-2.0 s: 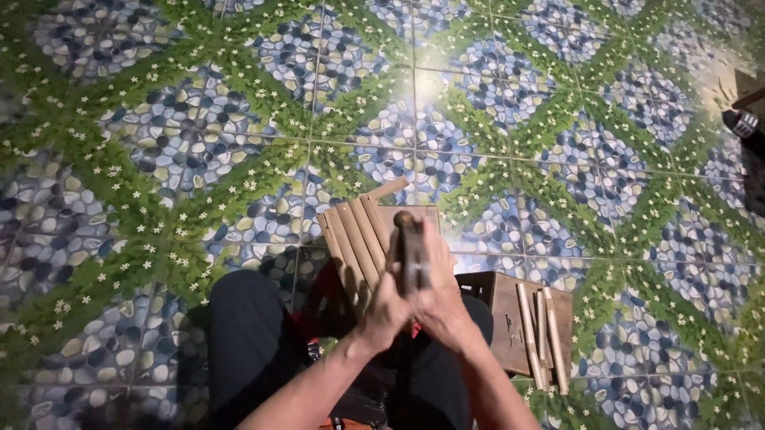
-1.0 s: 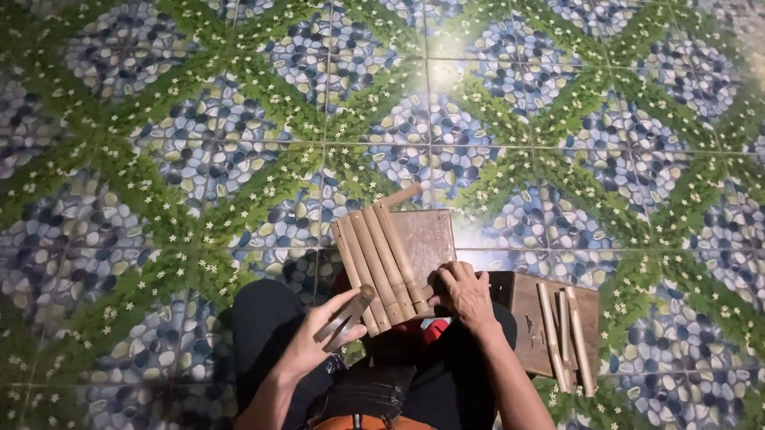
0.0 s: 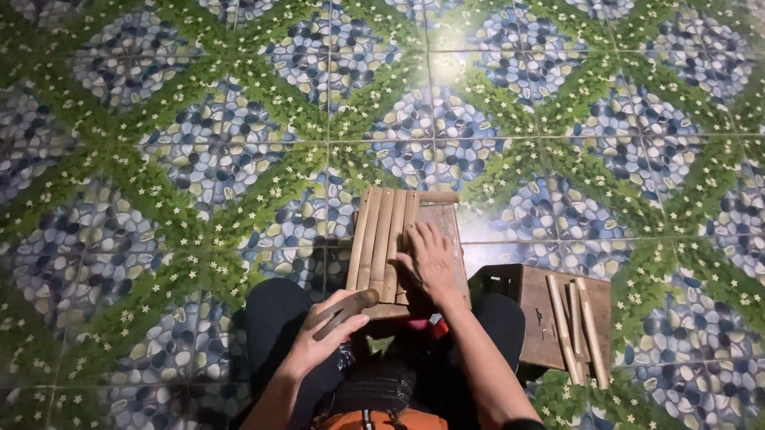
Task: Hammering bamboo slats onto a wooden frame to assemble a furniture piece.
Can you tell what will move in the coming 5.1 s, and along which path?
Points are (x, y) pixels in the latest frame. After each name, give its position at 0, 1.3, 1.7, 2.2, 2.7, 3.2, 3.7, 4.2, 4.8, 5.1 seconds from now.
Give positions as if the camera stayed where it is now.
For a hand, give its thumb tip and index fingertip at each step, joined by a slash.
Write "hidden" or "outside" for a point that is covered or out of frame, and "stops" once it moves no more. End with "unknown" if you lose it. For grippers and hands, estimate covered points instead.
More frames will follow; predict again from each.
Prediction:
claw hammer with yellow and black handle: (347, 312) (392, 297) (394, 296) (392, 297) (380, 289) (391, 293) stops
left hand: (365, 316)/(367, 300) (411, 300)/(398, 301) (411, 302)/(400, 297) (404, 304)/(399, 295) (403, 293)/(403, 287) (406, 302)/(405, 297) (404, 295)/(403, 287) (405, 296)/(408, 285) (406, 304)/(400, 293) (408, 297)/(409, 284)
right hand: (398, 255)/(410, 226) (381, 246)/(381, 223) (381, 245)/(380, 222) (370, 241)/(382, 225) (368, 243)/(367, 217) (369, 242)/(367, 217) (375, 248)/(369, 224) stops

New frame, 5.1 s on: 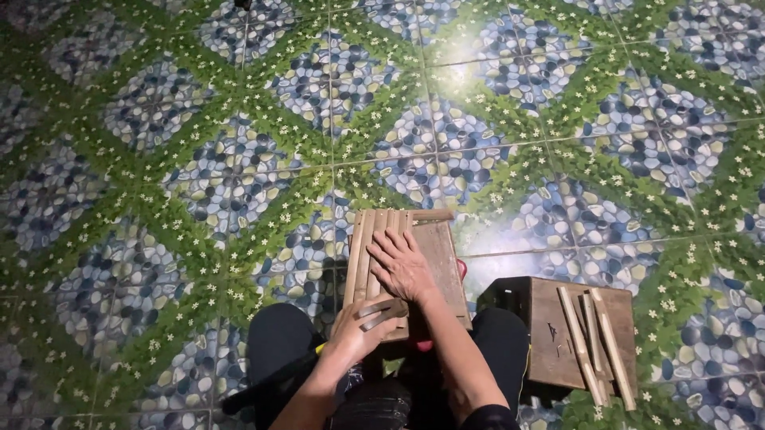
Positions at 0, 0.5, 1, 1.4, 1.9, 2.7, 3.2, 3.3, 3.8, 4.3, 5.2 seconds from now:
left hand: (397, 318)/(400, 304) (398, 323)/(399, 310) (397, 323)/(399, 302) (399, 327)/(398, 316) (399, 320)/(396, 300) (402, 326)/(395, 313) (402, 321)/(390, 317) (401, 319)/(388, 314) (401, 325)/(394, 313) (399, 328)/(390, 312) (398, 329)/(387, 325)
right hand: (372, 267)/(367, 244) (374, 273)/(370, 248) (381, 284)/(374, 259) (382, 281)/(376, 257) stops

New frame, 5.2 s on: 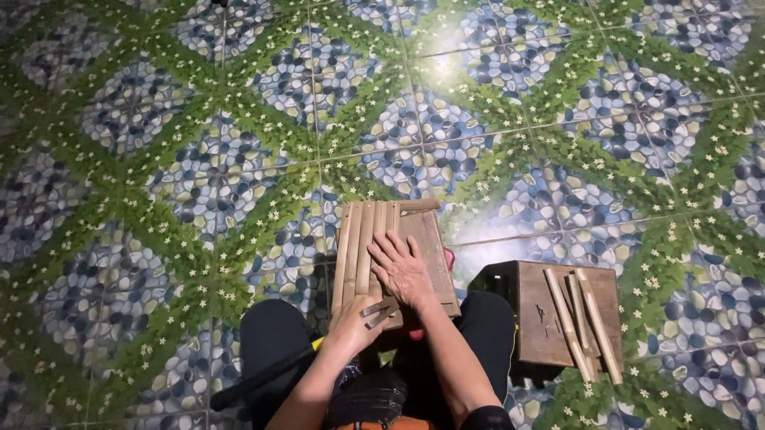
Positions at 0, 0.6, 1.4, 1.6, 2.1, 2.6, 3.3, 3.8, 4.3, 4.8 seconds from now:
left hand: (388, 317)/(376, 314) (388, 316)/(379, 309) (380, 318)/(373, 319) (381, 317)/(371, 320) (381, 320)/(379, 313) (383, 314)/(376, 311) (380, 315)/(375, 311) (378, 323)/(378, 312) (380, 324)/(374, 319) (372, 310)/(369, 312)

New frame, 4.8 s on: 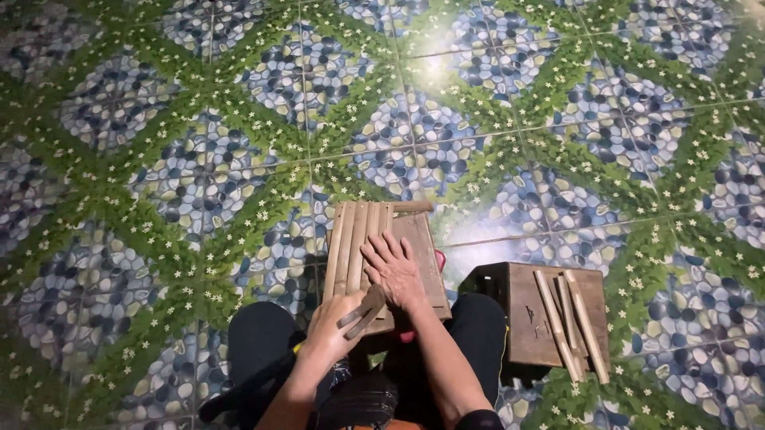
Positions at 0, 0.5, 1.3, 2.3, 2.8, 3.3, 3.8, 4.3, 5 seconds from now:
claw hammer with yellow and black handle: (363, 311) (373, 322) (368, 318) (367, 316) (366, 314) (368, 314) (366, 315) (339, 302) (380, 276)
bamboo slat panel on frame: (359, 254) (359, 254) (359, 254) (359, 254) (359, 254) (359, 254) (359, 254) (356, 253) (337, 259)
left hand: (364, 312)/(361, 314) (371, 330)/(364, 330) (367, 321)/(365, 317) (377, 316)/(370, 297) (371, 321)/(365, 307) (365, 323)/(362, 322) (376, 311)/(367, 305) (367, 306)/(364, 293) (350, 317)/(351, 279)
right hand: (366, 266)/(361, 245) (366, 266)/(360, 245) (366, 266)/(361, 244) (365, 265)/(360, 243) (364, 266)/(360, 243) (364, 265)/(360, 242) (365, 265)/(360, 242) (368, 263)/(370, 239) (376, 331)/(377, 318)

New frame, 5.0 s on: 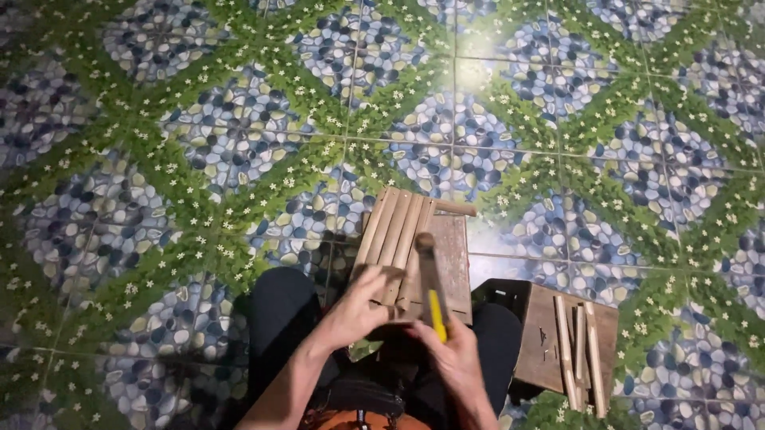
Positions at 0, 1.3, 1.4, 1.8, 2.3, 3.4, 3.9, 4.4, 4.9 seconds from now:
claw hammer with yellow and black handle: (429, 272) (477, 335) (478, 335) (481, 322) (470, 317) (484, 319) (471, 319) (469, 315) (475, 314)
left hand: (398, 305)/(401, 269) (419, 320)/(454, 282) (427, 320)/(454, 284) (427, 314)/(451, 282) (420, 304)/(450, 283) (426, 307)/(449, 284) (423, 302)/(448, 283) (428, 306)/(448, 278) (412, 304)/(446, 276)
right hand: (416, 325)/(417, 313) (469, 351)/(470, 342) (466, 343)/(469, 326) (468, 321)/(468, 314) (456, 319)/(458, 307) (464, 321)/(480, 308) (452, 318)/(463, 308) (449, 314)/(453, 304) (453, 312)/(467, 312)

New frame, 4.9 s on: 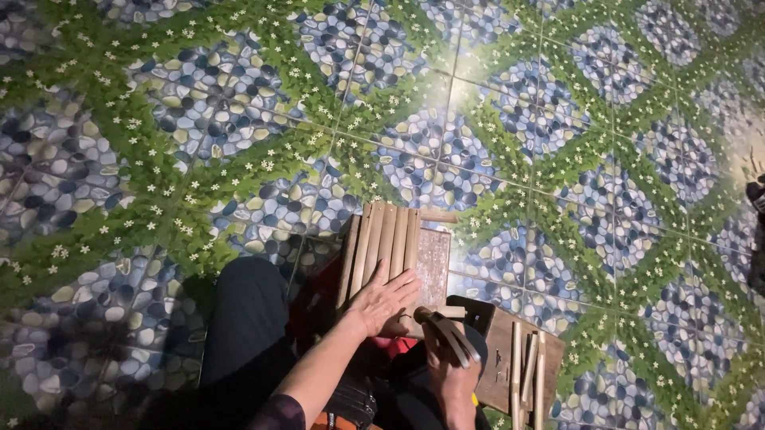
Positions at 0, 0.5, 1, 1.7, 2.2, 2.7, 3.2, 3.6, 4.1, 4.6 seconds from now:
left hand: (383, 314)/(421, 291) (394, 316)/(421, 291) (403, 316)/(422, 292) (393, 312)/(423, 293) (402, 323)/(422, 289) (376, 316)/(421, 292) (405, 312)/(423, 294) (404, 302)/(420, 293) (398, 293)/(408, 297) (411, 295)/(406, 297)
right hand: (427, 328)/(439, 329) (428, 326)/(437, 326) (420, 325)/(426, 317) (415, 328)/(421, 319) (421, 324)/(432, 314) (422, 326)/(433, 323) (417, 324)/(427, 322) (426, 325)/(435, 331) (418, 322)/(427, 323) (415, 320)/(426, 324)

